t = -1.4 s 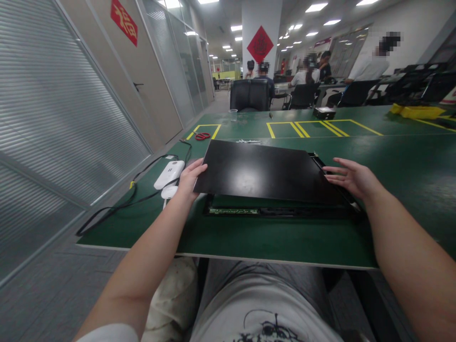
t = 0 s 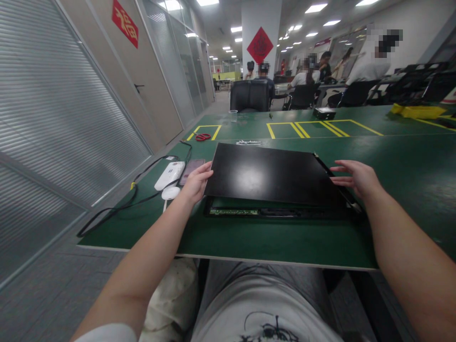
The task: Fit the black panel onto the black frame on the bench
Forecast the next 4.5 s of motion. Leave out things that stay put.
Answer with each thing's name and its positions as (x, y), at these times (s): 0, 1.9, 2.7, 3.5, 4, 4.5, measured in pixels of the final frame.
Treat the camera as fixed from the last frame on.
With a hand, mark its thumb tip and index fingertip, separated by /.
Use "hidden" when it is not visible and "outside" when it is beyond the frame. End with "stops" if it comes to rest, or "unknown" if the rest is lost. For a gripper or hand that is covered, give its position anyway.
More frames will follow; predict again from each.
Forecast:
left hand: (215, 174)/(215, 163) (220, 178)/(220, 168) (223, 178)/(221, 169) (223, 186)/(223, 180) (223, 184)/(224, 174) (217, 184)/(215, 177)
right hand: (337, 165)/(337, 164) (332, 166)/(328, 171) (332, 167)/(332, 170) (332, 167)/(332, 172) (332, 168)/(331, 173) (340, 171)/(338, 171)

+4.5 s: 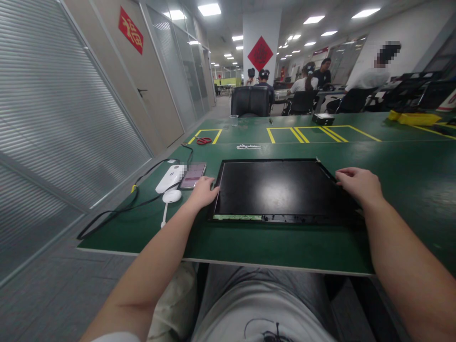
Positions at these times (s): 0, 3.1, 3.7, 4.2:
left hand: (218, 188)/(216, 181) (223, 184)/(213, 171) (219, 178)/(211, 169) (221, 175)/(223, 174)

